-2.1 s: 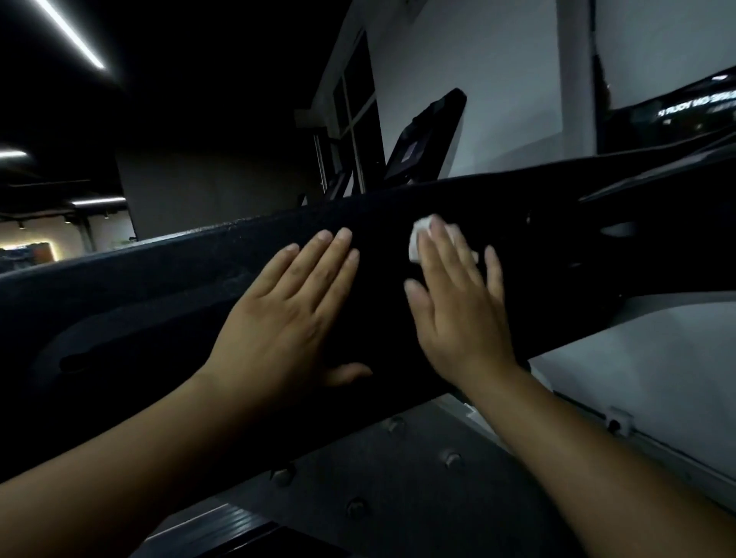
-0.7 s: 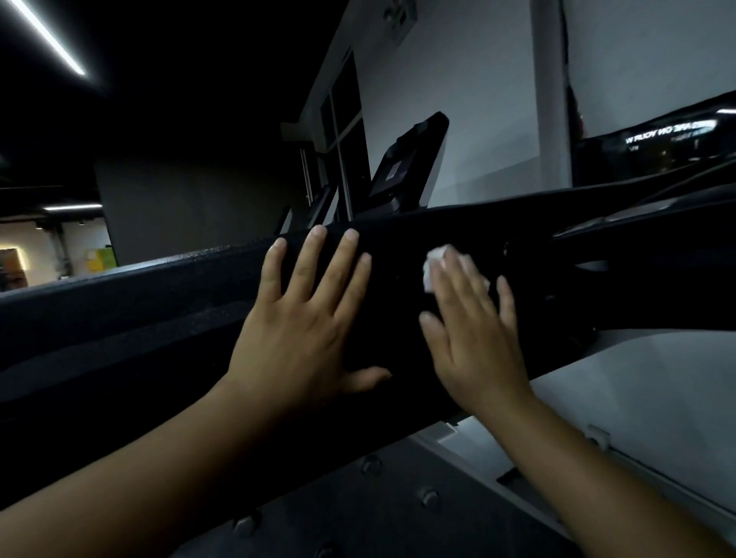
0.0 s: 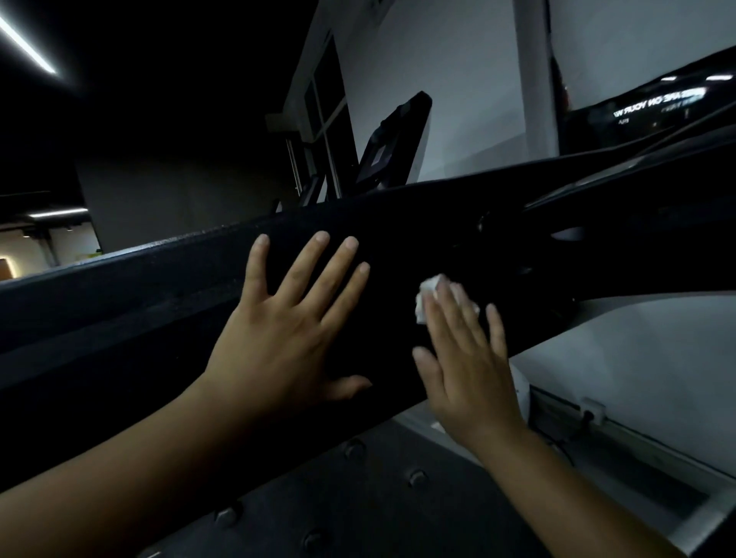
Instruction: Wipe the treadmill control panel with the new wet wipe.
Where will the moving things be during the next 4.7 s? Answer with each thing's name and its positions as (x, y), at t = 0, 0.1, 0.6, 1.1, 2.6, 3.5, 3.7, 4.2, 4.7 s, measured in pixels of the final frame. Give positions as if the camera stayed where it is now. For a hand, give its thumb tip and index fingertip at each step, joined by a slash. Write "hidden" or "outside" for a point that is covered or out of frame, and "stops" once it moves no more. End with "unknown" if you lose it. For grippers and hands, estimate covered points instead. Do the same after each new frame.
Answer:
crumpled white wet wipe: (440, 299) (434, 280) (409, 364) (462, 358) (396, 280) (480, 347) (437, 361) (371, 298) (314, 337)
left hand: (361, 373)/(350, 263) (362, 376)/(353, 267) (363, 394)/(362, 291) (369, 404)/(370, 304) (347, 379)/(331, 275) (391, 394)/(386, 301) (377, 399)/(375, 312) (268, 420)/(261, 329) (214, 453)/(220, 364)
right hand: (421, 341)/(429, 287) (406, 317)/(419, 264) (385, 415)/(392, 353) (435, 396)/(456, 347) (367, 331)/(385, 270) (448, 380)/(476, 335) (406, 412)/(422, 351) (343, 344)/(360, 282) (292, 396)/(280, 333)

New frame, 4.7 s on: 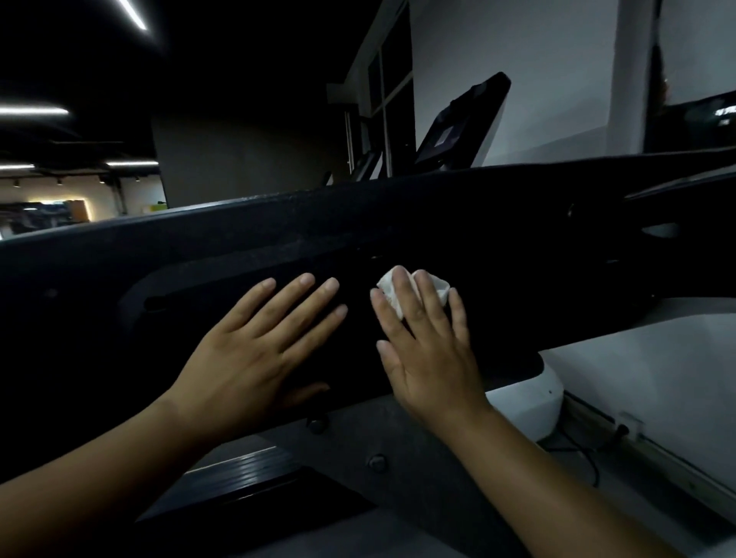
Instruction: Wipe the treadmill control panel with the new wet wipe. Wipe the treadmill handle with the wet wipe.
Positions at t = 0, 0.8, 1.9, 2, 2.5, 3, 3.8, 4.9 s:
crumpled white wet wipe: (409, 291) (341, 326) (94, 367) (4, 387) outside hidden hidden outside
left hand: (320, 370)/(332, 300) (275, 370)/(264, 287) (60, 436)/(21, 338) outside outside unknown
right hand: (383, 337)/(381, 283) (332, 379)/(316, 322) (66, 393)/(72, 393) outside outside unknown

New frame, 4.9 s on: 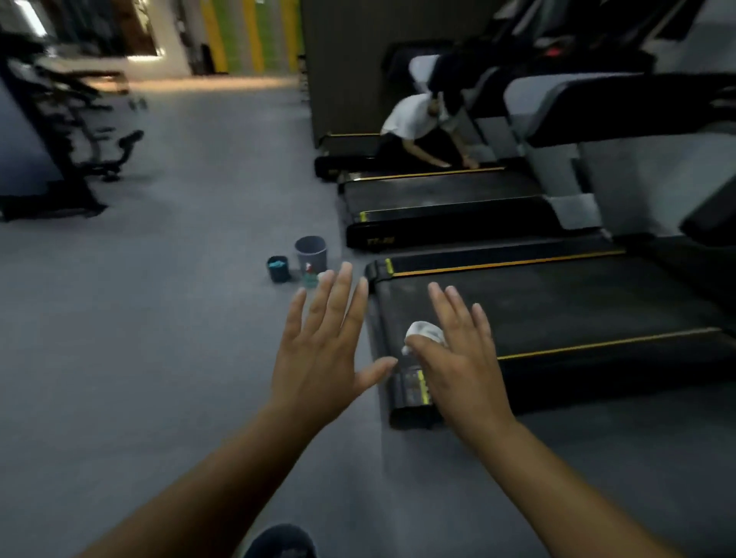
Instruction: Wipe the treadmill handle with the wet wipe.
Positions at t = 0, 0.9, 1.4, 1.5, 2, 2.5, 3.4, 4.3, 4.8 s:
crumpled white wet wipe: (424, 336) outside outside outside outside outside outside outside outside
left hand: (390, 355)/(354, 282) (730, 237)/outside outside outside outside outside outside outside outside
right hand: (418, 351)/(413, 348) outside outside outside outside outside outside outside outside

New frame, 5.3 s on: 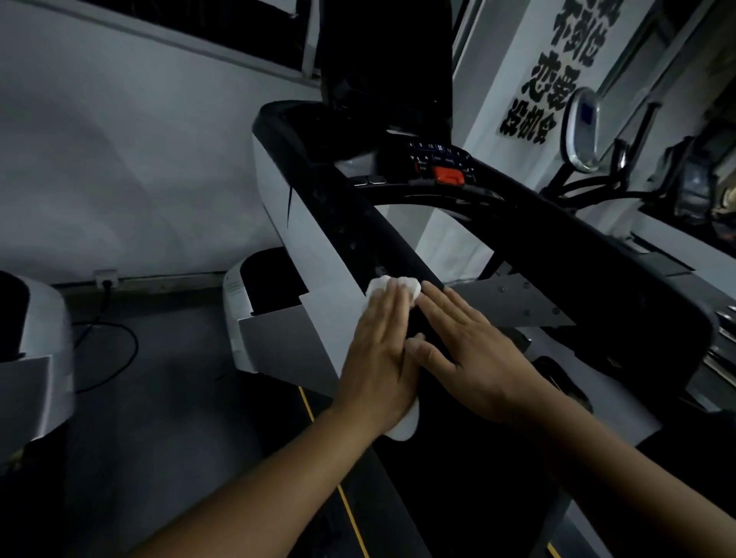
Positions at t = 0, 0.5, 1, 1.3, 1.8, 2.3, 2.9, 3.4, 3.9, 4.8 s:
crumpled white wet wipe: (392, 291) (387, 290) (366, 239) (336, 200) (312, 183) (351, 196) (364, 193) (357, 199) (379, 234) (489, 440)
left hand: (422, 334)/(401, 284) (409, 336)/(389, 287) (384, 277)/(371, 240) (351, 231)/(340, 202) (324, 211)/(316, 188) (365, 222)/(372, 202) (340, 245)/(352, 207) (349, 239)/(349, 201) (375, 288)/(352, 212) (489, 479)/(436, 344)
right hand: (409, 338)/(413, 282) (404, 323)/(406, 272) (385, 293)/(389, 247) (361, 262)/(371, 221) (340, 235)/(357, 201) (342, 231)/(368, 186) (342, 208)/(368, 212) (337, 224)/(356, 194) (374, 257)/(379, 233) (510, 482)/(488, 448)

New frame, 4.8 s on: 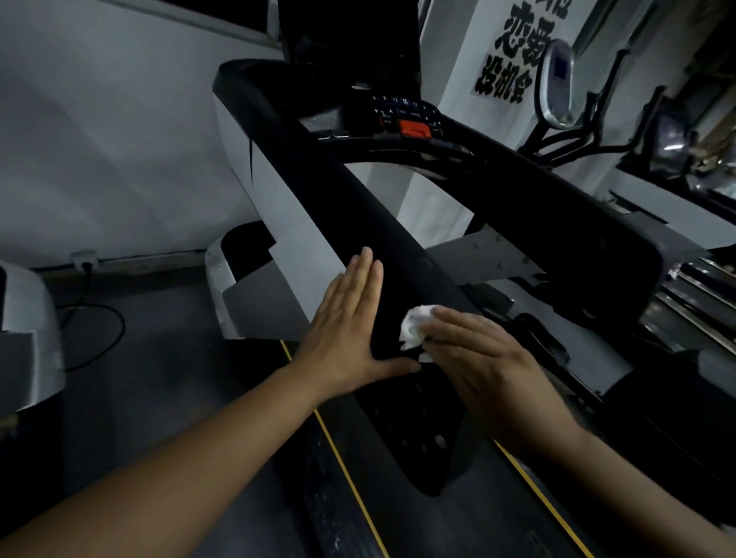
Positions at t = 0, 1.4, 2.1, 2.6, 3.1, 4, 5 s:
crumpled white wet wipe: (419, 328) (406, 392) (415, 431) (396, 448) (372, 423) (440, 405) (440, 394)
left hand: (423, 364)/(376, 256) (458, 470)/(411, 392) (480, 491)/(415, 430) (476, 499)/(391, 441) (467, 477)/(367, 404) (543, 480)/(439, 393) (438, 481)/(457, 382)
right hand: (434, 357)/(420, 336) (449, 430)/(431, 365) (434, 392)/(420, 369) (416, 427)/(412, 404) (412, 428)/(413, 404) (496, 411)/(468, 376) (457, 417)/(453, 389)

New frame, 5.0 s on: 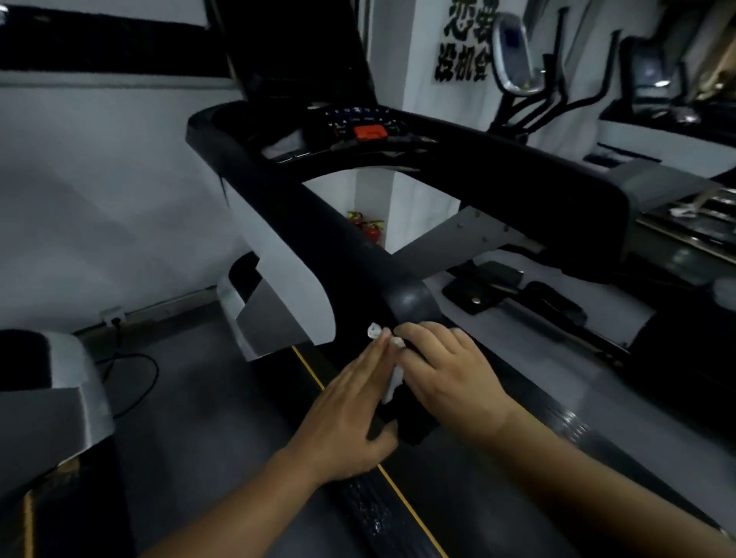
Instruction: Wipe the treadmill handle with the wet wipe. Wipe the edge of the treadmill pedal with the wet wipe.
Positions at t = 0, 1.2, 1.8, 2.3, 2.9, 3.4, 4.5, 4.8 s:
crumpled white wet wipe: (388, 351) outside outside outside outside outside outside outside
left hand: (399, 422)/(393, 336) outside outside outside outside outside outside outside
right hand: (408, 368)/(397, 344) outside outside outside outside outside outside outside

